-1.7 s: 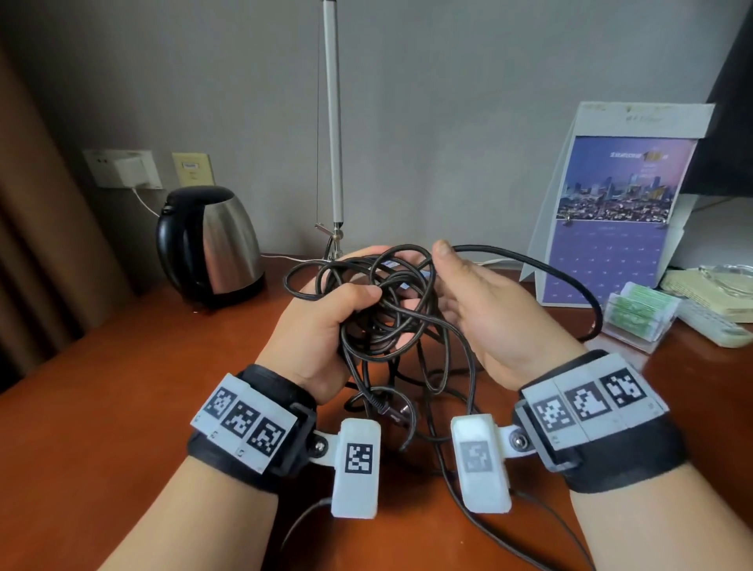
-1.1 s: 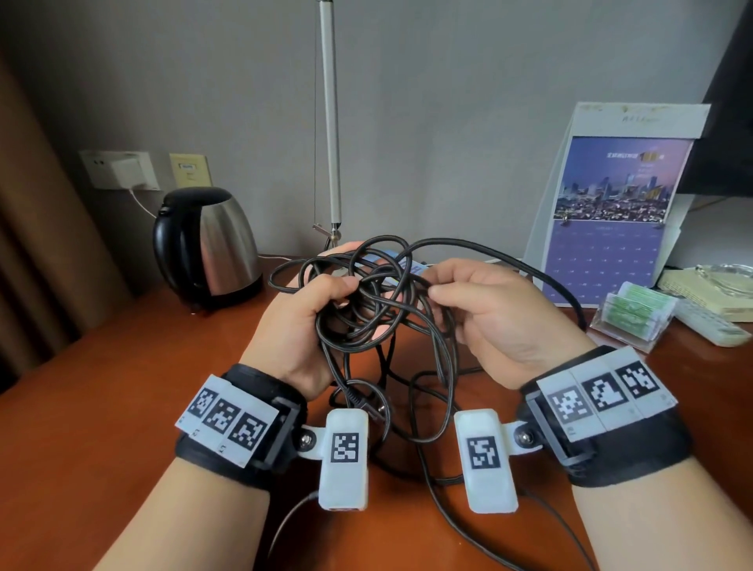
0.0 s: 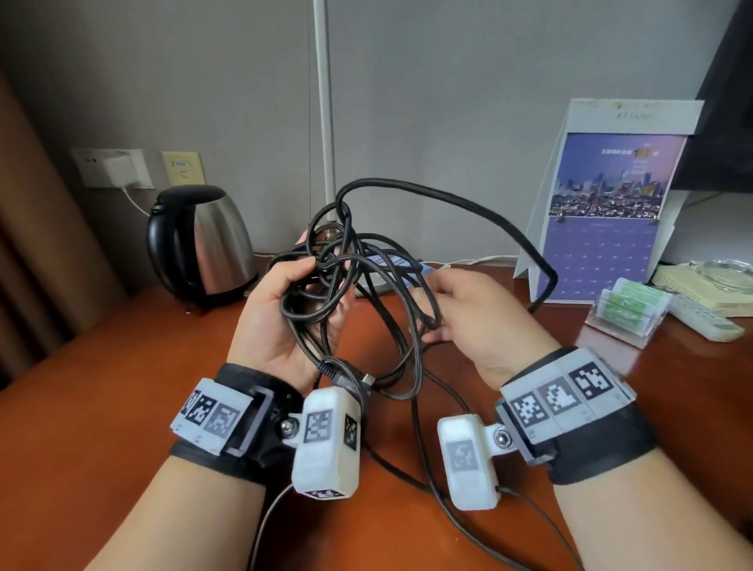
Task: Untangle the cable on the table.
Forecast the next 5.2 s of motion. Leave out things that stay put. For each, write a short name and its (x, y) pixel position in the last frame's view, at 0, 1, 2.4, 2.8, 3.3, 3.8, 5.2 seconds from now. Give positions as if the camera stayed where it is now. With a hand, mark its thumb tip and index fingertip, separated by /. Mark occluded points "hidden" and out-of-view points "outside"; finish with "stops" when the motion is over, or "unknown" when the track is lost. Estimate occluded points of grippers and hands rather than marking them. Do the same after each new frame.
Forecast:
tangled black cable: (341, 277) (350, 280) (311, 283) (360, 305) (374, 310) (368, 334) (381, 383)
left hand: (319, 259)/(336, 243) (334, 269)/(328, 231) (284, 266)/(272, 235) (332, 266)/(342, 265) (350, 166)/(341, 192) (367, 259)/(358, 265) (392, 280)/(377, 303)
right hand: (412, 297)/(407, 309) (486, 193)/(443, 220) (460, 279)/(473, 308) (451, 234)/(475, 264) (419, 170)/(452, 190) (477, 171)/(505, 187) (450, 115)/(416, 141)

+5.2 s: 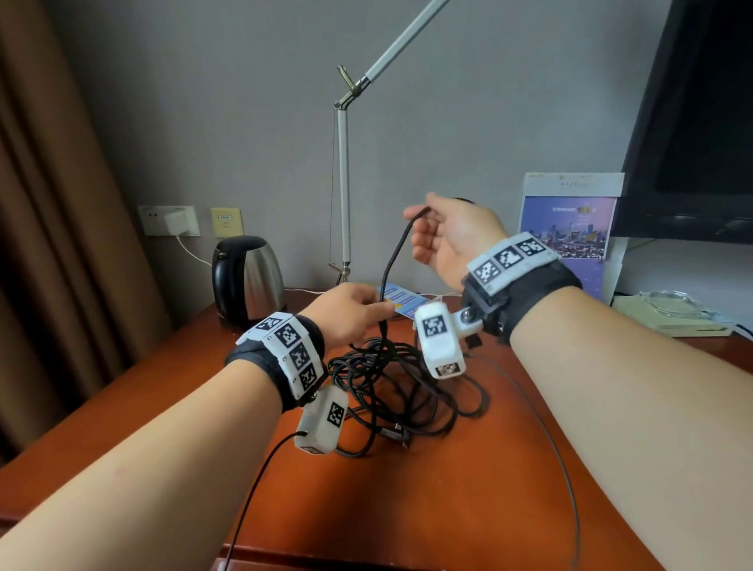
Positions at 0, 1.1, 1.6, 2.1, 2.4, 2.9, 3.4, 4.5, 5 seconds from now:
tangled black cable: (386, 374) (386, 375) (393, 386) (395, 390) (389, 397) (397, 392) (404, 353) (384, 346) (393, 340)
left hand: (393, 304)/(383, 319) (396, 304)/(385, 321) (403, 298)/(394, 313) (400, 297)/(387, 313) (395, 310)/(388, 311) (356, 298)/(359, 293) (377, 337)/(370, 326) (336, 345)/(355, 326) (334, 320)/(305, 284)
right hand: (428, 199)/(406, 216) (422, 206)/(415, 218) (392, 253)/(386, 272) (394, 242)/(392, 260) (448, 207)/(431, 220) (383, 350)/(385, 353) (431, 293)/(419, 291) (382, 371)/(390, 310) (398, 355)/(395, 348)

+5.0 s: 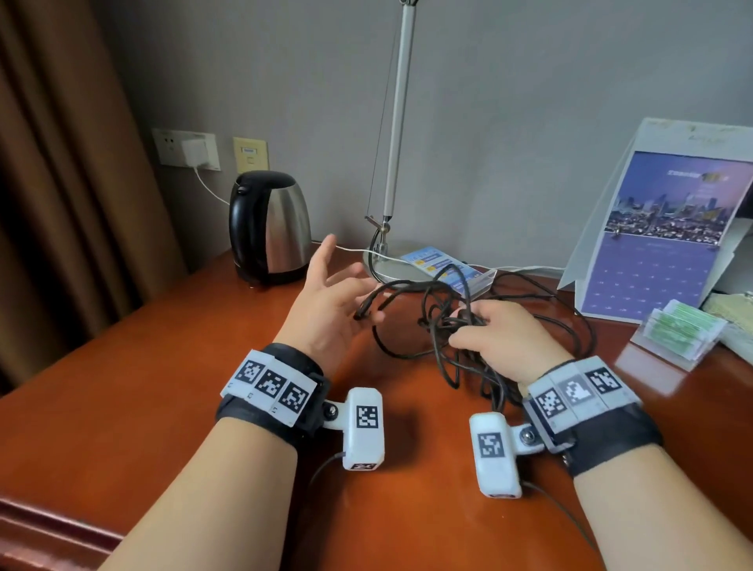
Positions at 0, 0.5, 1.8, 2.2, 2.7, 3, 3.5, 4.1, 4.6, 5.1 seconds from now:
tangled black cable: (447, 320) (467, 315) (431, 304) (432, 310) (433, 316) (430, 316) (435, 327) (431, 317) (422, 309) (395, 294)
left hand: (376, 286)/(341, 237) (398, 275)/(405, 272) (400, 317)/(416, 297) (413, 317)/(422, 302) (409, 310)/(421, 303) (409, 296)/(420, 295) (422, 304)/(429, 291) (403, 297)/(410, 285) (383, 279)/(385, 265) (342, 269)/(335, 257)
right hand: (450, 339)/(447, 329) (467, 298)/(450, 299) (438, 320)/(417, 302) (429, 320)/(425, 320) (435, 316)/(429, 323) (446, 282)/(437, 310) (486, 280)/(472, 290) (503, 281)/(490, 273) (477, 301)/(478, 267) (506, 287)/(505, 309)

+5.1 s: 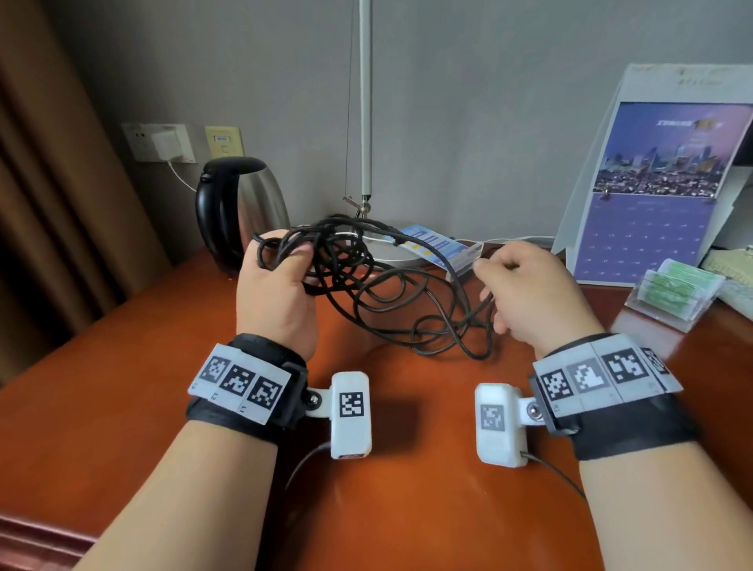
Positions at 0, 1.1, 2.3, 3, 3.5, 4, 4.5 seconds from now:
tangled black cable: (367, 273) (396, 300) (428, 326) (428, 330) (431, 337) (433, 328) (439, 315)
left hand: (310, 251)/(301, 238) (350, 258)/(350, 246) (383, 293)/(409, 288) (393, 289)/(412, 278) (396, 287)/(417, 278) (408, 310)/(400, 289) (380, 275)/(379, 292)
right hand: (484, 257)/(483, 280) (436, 308)/(432, 285) (456, 261)/(449, 256) (454, 280)/(453, 271) (402, 311)/(414, 274) (443, 284)/(434, 283) (462, 260)/(455, 266)

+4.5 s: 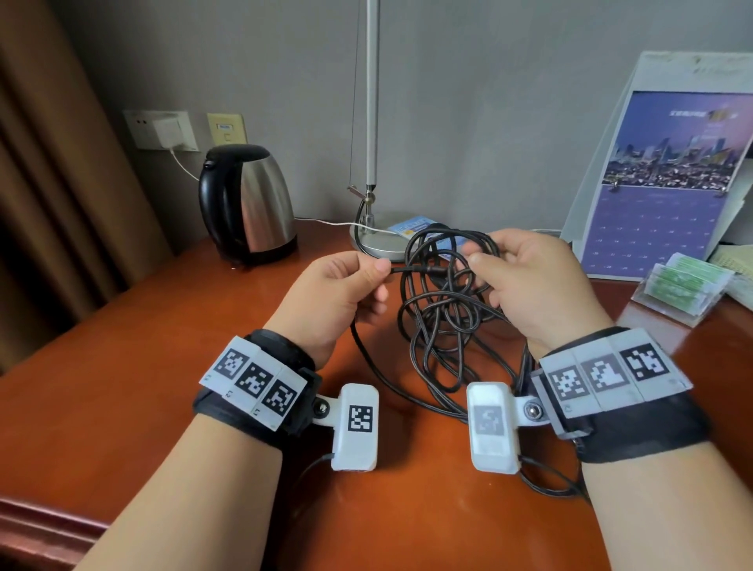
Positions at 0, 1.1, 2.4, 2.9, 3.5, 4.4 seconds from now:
tangled black cable: (445, 306) (446, 323) (441, 312) (445, 324) (433, 323) (419, 311)
left hand: (386, 264)/(385, 282) (282, 246)/(274, 207) (395, 291)/(424, 282) (410, 323)/(421, 295) (415, 319)/(411, 286) (386, 250)/(401, 281)
right hand: (470, 250)/(462, 256) (441, 293)/(431, 286) (472, 232)/(456, 225) (450, 248)/(438, 250) (442, 276)/(434, 282) (416, 287)/(420, 258)

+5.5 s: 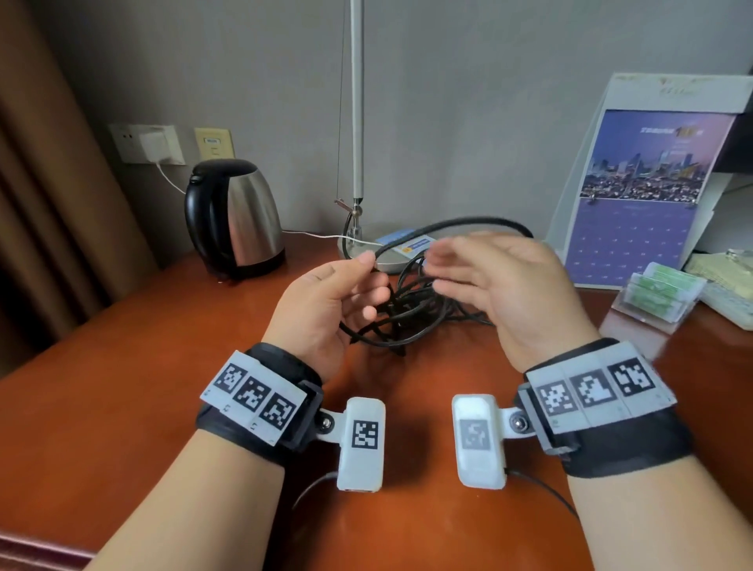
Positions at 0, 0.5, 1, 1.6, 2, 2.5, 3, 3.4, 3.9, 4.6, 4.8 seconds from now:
tangled black cable: (414, 304) (421, 303) (423, 299) (457, 299) (417, 301) (410, 287) (414, 294) (414, 307) (409, 290) (414, 293) (415, 301)
left hand: (373, 256)/(378, 265) (392, 281)/(393, 280) (375, 283)/(370, 263) (456, 341)/(446, 316) (374, 279)/(379, 288) (360, 247)/(370, 233) (403, 267)/(416, 241) (406, 255)/(434, 232) (338, 217)/(327, 208) (390, 264)/(404, 252) (397, 289)/(422, 283)
right hand: (450, 242)/(439, 256) (547, 178)/(475, 187) (572, 189)/(526, 180) (606, 191)/(576, 195) (551, 202)/(533, 224) (530, 216)/(514, 219) (476, 231)/(455, 245) (449, 244)/(448, 282) (467, 243)/(457, 264) (483, 240)/(474, 259) (490, 238)/(477, 256)

